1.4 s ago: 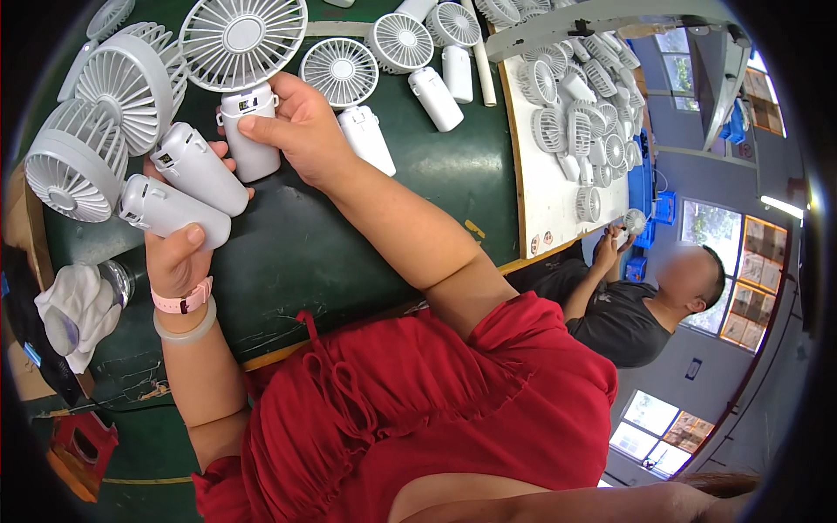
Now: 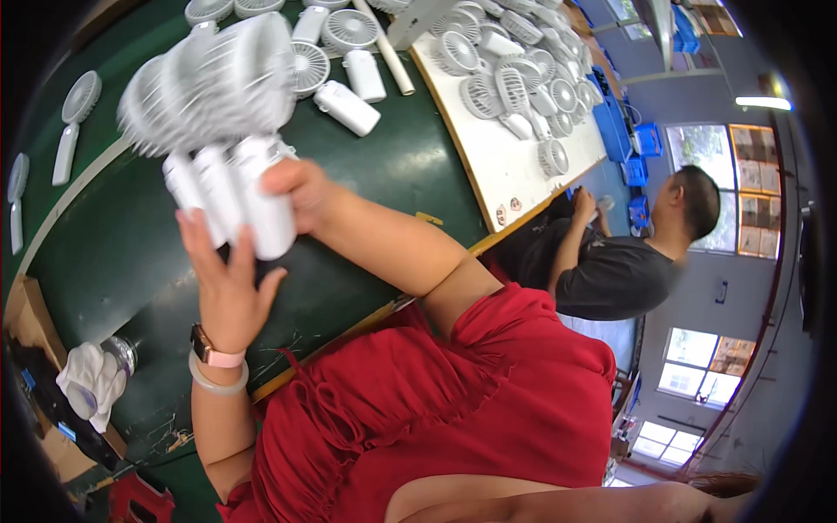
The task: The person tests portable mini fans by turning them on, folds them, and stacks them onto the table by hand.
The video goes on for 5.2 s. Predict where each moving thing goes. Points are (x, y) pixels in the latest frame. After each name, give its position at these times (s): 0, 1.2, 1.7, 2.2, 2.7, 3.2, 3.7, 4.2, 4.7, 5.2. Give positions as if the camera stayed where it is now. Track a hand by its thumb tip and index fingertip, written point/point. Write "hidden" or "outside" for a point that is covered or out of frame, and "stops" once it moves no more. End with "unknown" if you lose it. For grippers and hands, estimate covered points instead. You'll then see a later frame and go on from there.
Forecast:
pair of white mini fans: (187, 150) (404, 65) (387, 72) (525, 36) outside hidden hidden hidden hidden hidden
white mini fan: (258, 137) (458, 102) (460, 124) (561, 73) (565, 10) hidden hidden hidden hidden hidden
white mini fan: (254, 135) (254, 135) (254, 135) (256, 147) (184, 132) (146, 94) (122, 155) (113, 162) (106, 163) (103, 169)
white mini fan: hidden (219, 15) (219, 15) (219, 15) (219, 15) (219, 15) (219, 15) (175, 57) (178, 57) (173, 83)
left hand: (272, 270)/(240, 219) (393, 156)/(407, 115) (370, 183)/(383, 165) (283, 209)/(279, 176) (168, 181)/(184, 155) (133, 152)/(160, 105) (141, 167)/(133, 146) (132, 169)/(123, 149) (138, 171)/(120, 156) (152, 175)/(145, 163)
right hand: (261, 191)/(202, 159) (458, 145)/(394, 97) (451, 183)/(384, 77) (563, 82)/(525, 45) outside/(568, 1) outside (214, 73)/(213, 48) (173, 66)/(186, 37) (204, 64)/(171, 78) (190, 85)/(168, 103)

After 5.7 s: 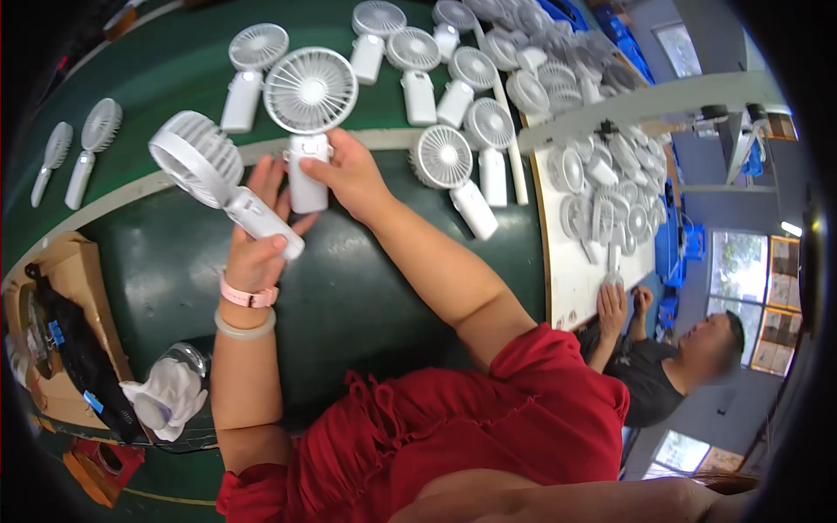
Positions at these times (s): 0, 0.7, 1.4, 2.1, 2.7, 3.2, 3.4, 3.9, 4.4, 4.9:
white mini fan: (225, 186) (226, 183) (228, 175) (209, 182) (210, 170) (209, 180) (211, 178) (212, 181) (214, 180) (218, 184)
white mini fan: (310, 126) (301, 131) (293, 128) (239, 153) (240, 141) (241, 145) (244, 145) (246, 144) (250, 145) (255, 147)
white mini fan: (454, 179) (454, 179) (454, 179) (454, 179) (416, 168) (338, 125) (340, 123) (332, 131) stops
left hand: (284, 235)/(267, 155) (285, 235)/(271, 156) (281, 223)/(270, 154) (228, 246)/(263, 159) (235, 212)/(253, 163) (234, 229)/(253, 172) (238, 232)/(253, 175) (245, 234)/(258, 171) (253, 231)/(259, 170) (270, 231)/(266, 171)
right hand: (302, 162)/(302, 133) (299, 167)/(297, 138) (291, 173)/(290, 133) (356, 176)/(356, 137) (433, 205)/(427, 181) (361, 153)/(333, 146) (379, 138)/(328, 142) (353, 151)/(326, 135) (329, 163)/(325, 135) (327, 166)/(329, 136)

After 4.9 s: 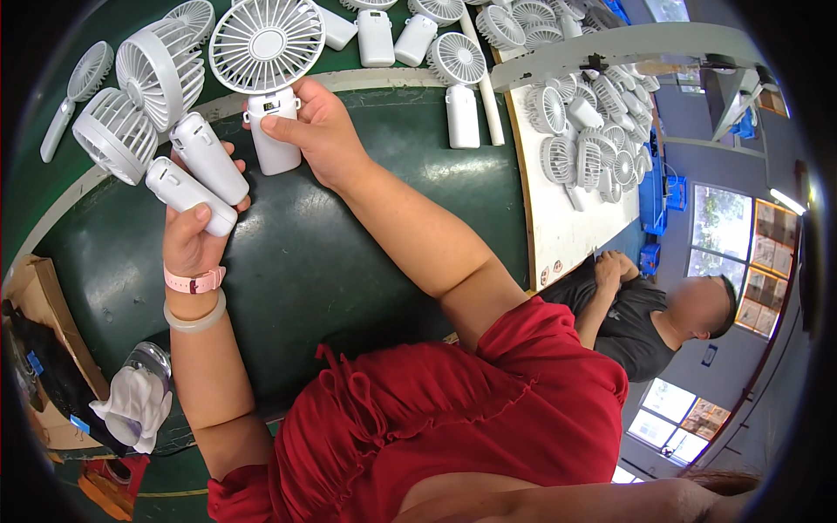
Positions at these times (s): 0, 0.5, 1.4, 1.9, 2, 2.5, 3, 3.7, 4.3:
white mini fan: (148, 166) (150, 184) (233, 103) (230, 107) (231, 107) (252, 101) (571, 169) (576, 190) (576, 190)
white mini fan: (180, 115) (178, 129) (274, 78) (275, 82) (275, 82) (292, 77) (558, 187) (561, 209) (561, 209)
white mini fan: (269, 85) (266, 88) (321, 88) (327, 92) (327, 92) (340, 91) (538, 209) (545, 226) (545, 226)
white mini fan: (187, 26) (187, 26) (187, 26) (187, 26) (187, 26) (187, 26) (187, 26) (188, 38) (177, 149)
left hand: (203, 207)/(199, 139) (228, 210)/(210, 143) (243, 193)/(213, 123) (265, 206)/(222, 125) (264, 207)/(222, 126) (264, 195)/(241, 127) (246, 169)/(249, 143) (173, 79)/(157, 66) (193, 187)/(204, 146)
right hand: (263, 121)/(265, 87) (260, 126)/(261, 88) (345, 106)/(247, 99) (357, 109)/(245, 105) (358, 110)/(245, 105) (352, 131)/(278, 107) (531, 243)/(561, 206) (569, 241)/(588, 212) (516, 168)/(530, 139)

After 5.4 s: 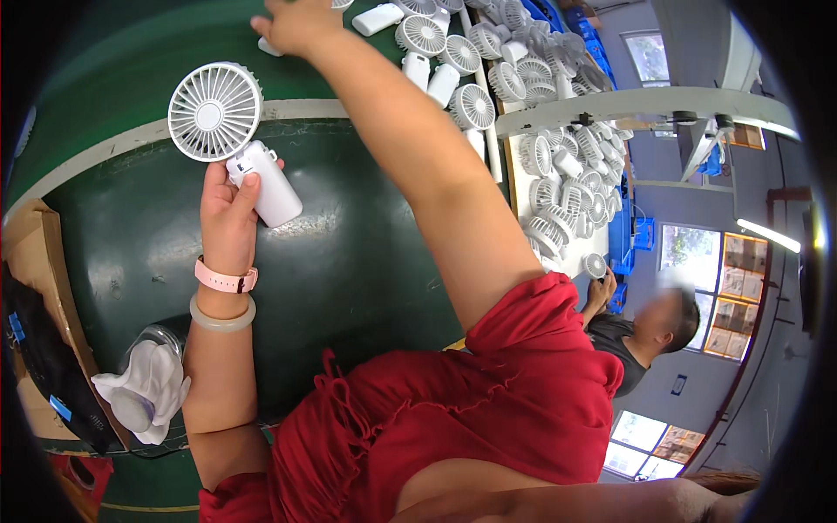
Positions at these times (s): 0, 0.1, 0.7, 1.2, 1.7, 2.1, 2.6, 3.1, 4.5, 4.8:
white mini fan: (233, 141) (241, 137) (260, 144) (298, 132) (294, 133) (300, 122) (318, 137) (332, 130) (298, 99) (300, 130)
white mini fan: (290, 29) (318, 16) (342, 91) (348, 91) (360, 94) (361, 104) (347, 101) (345, 96) (273, 111) (272, 110)
white mini fan: (382, 17) (382, 17) hidden hidden hidden hidden hidden hidden (404, 10) (341, 15)
left hand: (254, 171)/(246, 139) (262, 166)/(253, 132) (264, 172)/(246, 134) (261, 184)/(239, 143) (243, 177)/(226, 141) (261, 179)/(229, 143) (259, 197)/(256, 170) (262, 198)/(251, 144) (251, 203)/(244, 139) (249, 202)/(244, 136)
right hand: (278, 19)/outside (292, 26)/(321, 9) (372, 101)/(326, 95) (380, 90)/(316, 87) (383, 91)/(309, 89) (349, 110)/(310, 97) (304, 131)/(306, 97) (302, 135)/(304, 100) (351, 21)/(372, 13) (370, 39)/(373, 25)

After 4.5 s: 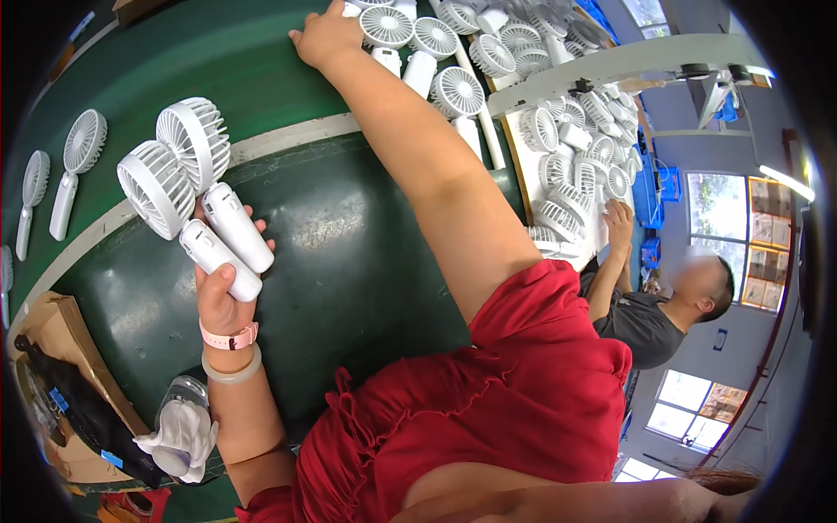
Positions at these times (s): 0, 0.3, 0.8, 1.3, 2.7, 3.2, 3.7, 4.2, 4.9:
white mini fan: (183, 222) (181, 223) (175, 231) (179, 228) (183, 234) (286, 170) (577, 211) (621, 215) (609, 193)
white mini fan: (213, 183) (207, 180) (203, 185) (213, 184) (208, 184) (310, 158) (598, 225) (623, 220) (609, 199)
white mini fan: (345, 10) (269, 44) (291, 128) (280, 141) (271, 142) (318, 196) (603, 245) (616, 219) (605, 203)
white mini fan: (462, 111) (462, 111) (462, 111) (462, 111) (462, 111) (462, 111) (462, 111) (456, 107) (391, 116)
left hand: (229, 266)/(213, 200) (227, 265)/(211, 198) (219, 284)/(210, 198) (227, 284)/(216, 199) (249, 263)/(225, 195) (347, 275)/(305, 223) (444, 269)/(468, 259) (462, 151)/(460, 119) (353, 161)/(395, 141)
right hand: (296, 38)/(316, 23) (306, 59)/(308, 42) (349, 135)/(280, 142) (288, 166)/(269, 151) (272, 188)/(264, 150) (333, 271)/(290, 195) (620, 270)/(589, 206) (609, 214)/(605, 210) (605, 214)/(597, 211)

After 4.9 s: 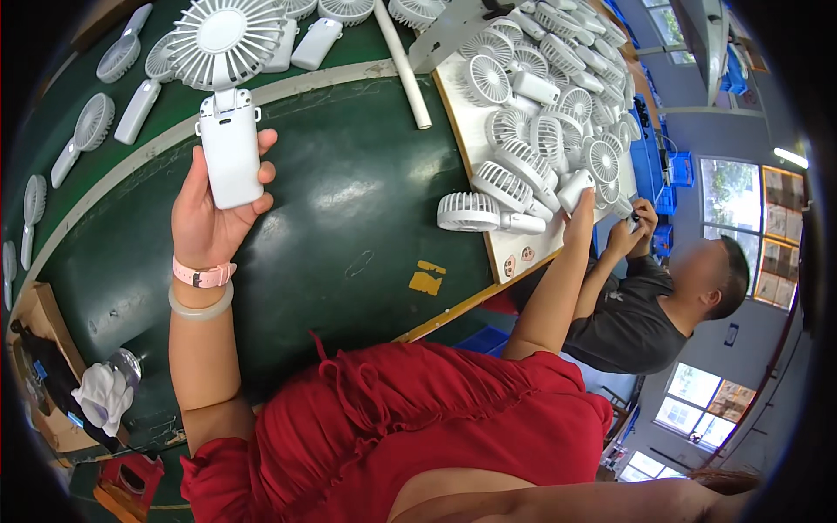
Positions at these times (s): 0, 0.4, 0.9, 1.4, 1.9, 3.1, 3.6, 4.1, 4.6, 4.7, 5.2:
white mini fan: (228, 94) (161, 150) (134, 151) (131, 150) (128, 155) (110, 170) (113, 167) stops
white mini fan: (150, 82) (150, 82) (150, 82) (214, 35) (206, 81) (206, 98) (209, 98) (174, 118) (161, 110) stops
white mini fan: (82, 137) (82, 137) (82, 137) (82, 137) (82, 137) (82, 137) (82, 137) (82, 137) (82, 137) (182, 61) (193, 50)
left hand: (197, 147)/(247, 116) (201, 188)/(186, 147) (160, 168)/(154, 140) (157, 167)/(152, 142) (153, 170)/(148, 143) (170, 182)/(163, 160) (174, 189)/(161, 150) (159, 191)/(167, 139) (158, 192)/(161, 133) stops
right hand: (589, 186)/(583, 185) (591, 193)/(605, 183) (225, 129)/(217, 107) (206, 74)/(221, 40) (231, 89)/(188, 102) (189, 126)/(192, 104) (191, 129)/(193, 106) (186, 150)/(178, 130) (199, 85)/(197, 62) (201, 75)/(201, 45) (262, 60)/(285, 36)

